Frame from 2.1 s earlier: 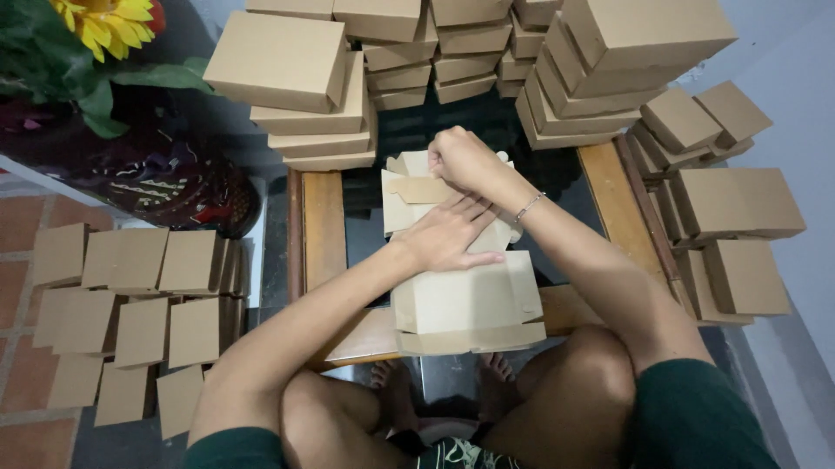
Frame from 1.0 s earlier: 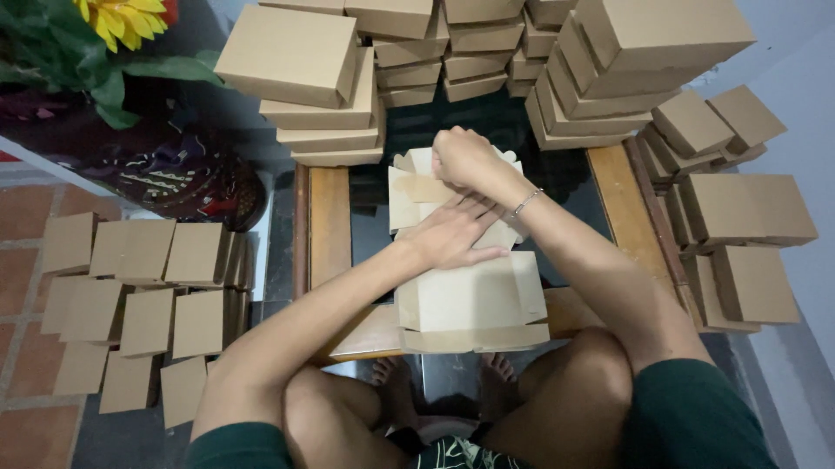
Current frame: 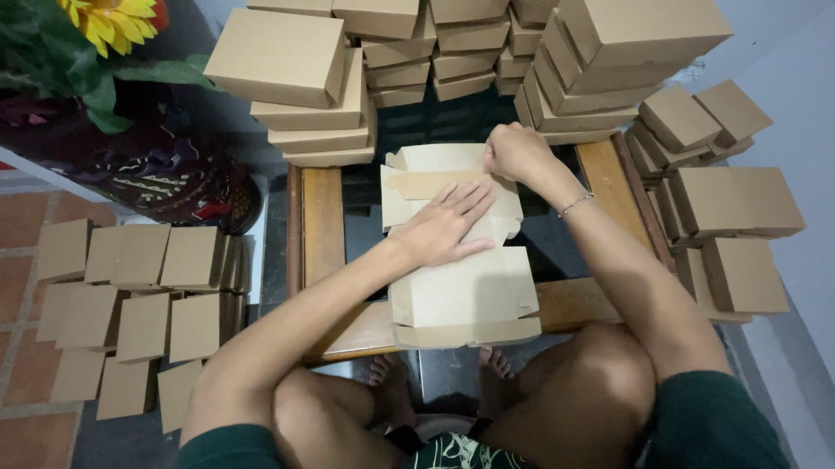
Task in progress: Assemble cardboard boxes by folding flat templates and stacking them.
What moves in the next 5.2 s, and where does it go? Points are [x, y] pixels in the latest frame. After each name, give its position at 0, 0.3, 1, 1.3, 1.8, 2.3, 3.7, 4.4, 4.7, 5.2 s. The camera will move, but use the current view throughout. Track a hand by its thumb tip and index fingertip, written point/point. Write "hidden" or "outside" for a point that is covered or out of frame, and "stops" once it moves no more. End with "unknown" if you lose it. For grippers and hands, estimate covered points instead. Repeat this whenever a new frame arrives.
flat brown cardboard box template: [458, 253] [458, 249] [459, 243] [455, 240] [455, 236] [457, 233] [465, 209] [454, 187] [460, 187] [461, 230]
left hand: [496, 249]/[496, 194] [470, 234]/[458, 181] [441, 204]/[431, 167] [436, 186]/[433, 167] [419, 163]/[422, 166] [428, 153]/[431, 157] [439, 102]/[421, 98] [397, 58]/[375, 45] [431, 86]/[362, 70] [435, 142]/[432, 124]
right hand: [491, 161]/[491, 167] [491, 163]/[491, 167] [478, 171]/[495, 165] [485, 179]/[491, 161] [505, 175]/[511, 158] [503, 185]/[511, 167] [535, 269]/[504, 230] [528, 308]/[482, 240] [539, 288]/[485, 230] [514, 206]/[513, 207]

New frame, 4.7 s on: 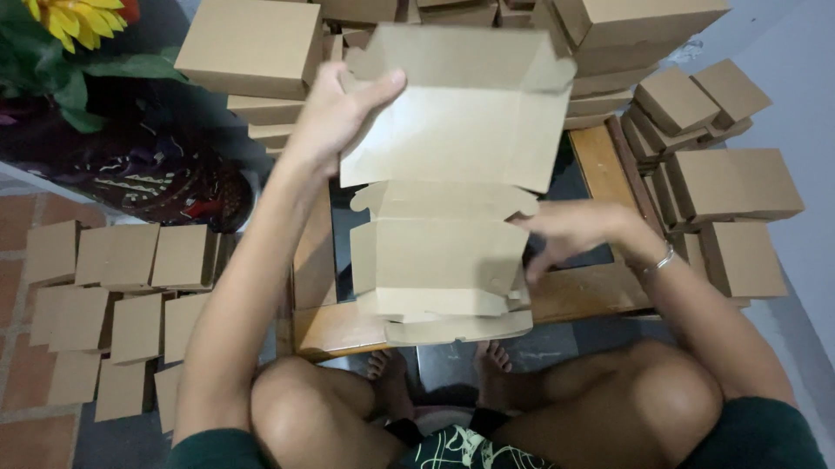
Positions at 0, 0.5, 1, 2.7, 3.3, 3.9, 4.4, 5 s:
flat brown cardboard box template: [446, 185] [451, 226] [454, 216] [448, 182] [445, 191] [445, 198] [448, 200] [453, 211]
left hand: [410, 81]/[341, 66] [421, 137]/[418, 119] [421, 152]/[420, 135] [398, 92]/[389, 69] [402, 103]/[389, 82] [399, 116]/[405, 99] [413, 119]/[392, 126] [386, 85]/[442, 135]
right hand: [530, 285]/[474, 227] [503, 202]/[502, 203] [467, 219]/[464, 211] [520, 274]/[485, 245] [539, 199]/[524, 178] [459, 229]/[455, 195] [437, 248]/[432, 196] [437, 251]/[422, 202]

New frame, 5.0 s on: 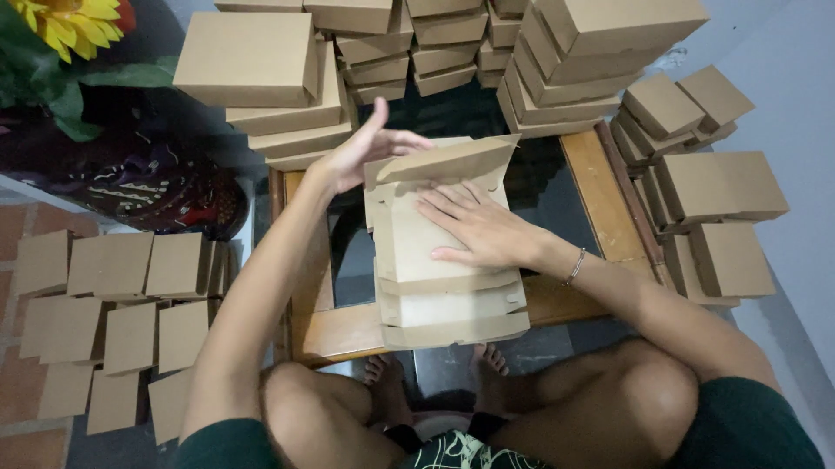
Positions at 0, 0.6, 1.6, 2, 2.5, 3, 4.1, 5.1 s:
flat brown cardboard box template: [446, 216] [446, 226] stops
left hand: [379, 92]/[435, 141] [425, 189]/[459, 165] [454, 185]/[458, 180] [449, 171]/[455, 181] [451, 176]/[459, 184] [455, 183]/[461, 182] [414, 187]/[416, 180] [478, 252]/[483, 204]
right hand: [431, 256]/[416, 208] [428, 261]/[413, 218] [427, 258]/[433, 209] [432, 253]/[438, 220] [432, 268]/[429, 240] [467, 235]/[455, 214] [466, 183]/[470, 177] [467, 183]/[483, 172]

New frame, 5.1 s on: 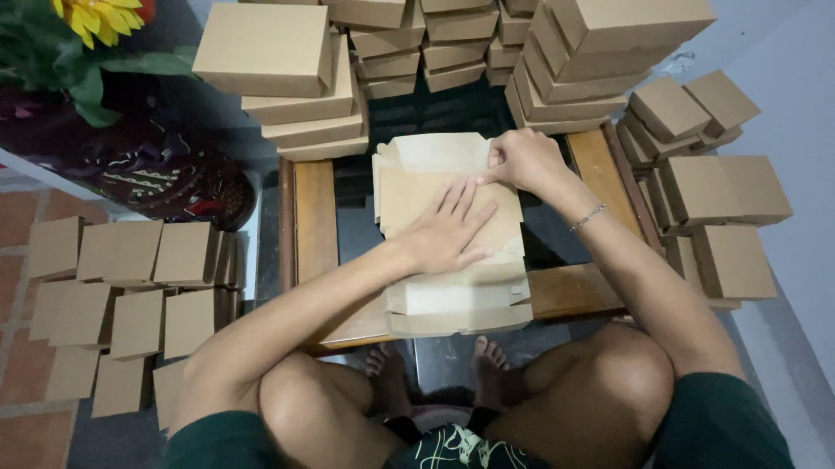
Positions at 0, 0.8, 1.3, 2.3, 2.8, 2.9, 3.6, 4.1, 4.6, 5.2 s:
flat brown cardboard box template: [451, 227] [447, 230] [448, 232] [450, 215] [452, 219] [452, 219] [451, 214] [450, 214] [452, 211] [467, 205]
left hand: [488, 250]/[494, 203] [492, 257]/[502, 214] [493, 257]/[495, 224] [495, 246]/[489, 193] [495, 248]/[489, 196] [495, 248]/[489, 196] [455, 253]/[455, 181] [425, 238]/[430, 173] [436, 235]/[439, 172] [444, 173]/[447, 160]
right hand: [479, 182]/[494, 172] [442, 173]/[454, 165] [406, 180]/[427, 168] [466, 171]/[487, 165] [465, 171]/[488, 166] [464, 171]/[488, 166] [498, 169]/[521, 169] [503, 163]/[521, 172] [514, 172]/[507, 180] [500, 192]/[505, 185]

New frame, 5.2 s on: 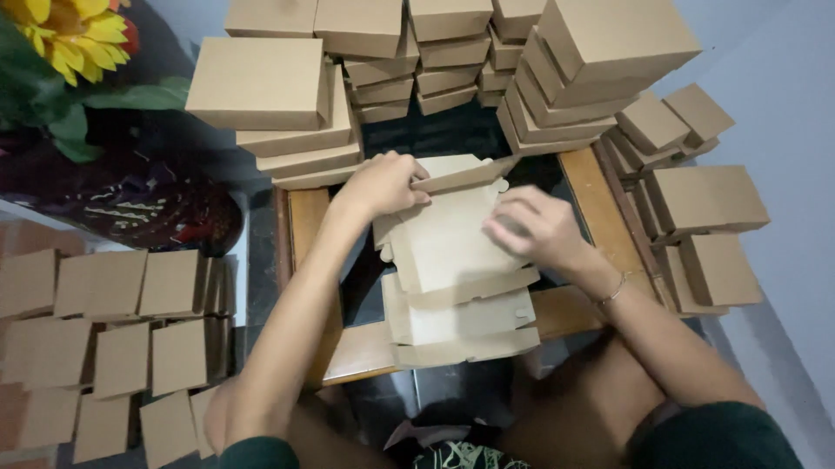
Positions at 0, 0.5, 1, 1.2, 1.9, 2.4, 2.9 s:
flat brown cardboard box template: [454, 232] [446, 216] [452, 228] [451, 229] [454, 243] [450, 248] [449, 249]
left hand: [429, 202]/[431, 187] [418, 177]/[427, 176] [447, 186]/[445, 204] [446, 177]/[449, 197] [449, 215]/[461, 193] [452, 230]/[462, 196] [458, 237]/[462, 196]
right hand: [486, 221]/[492, 214] [441, 269]/[439, 219] [435, 249]/[438, 227] [437, 251]/[441, 232] [441, 299]/[438, 276] [448, 353]/[429, 336] [467, 214]/[464, 194]

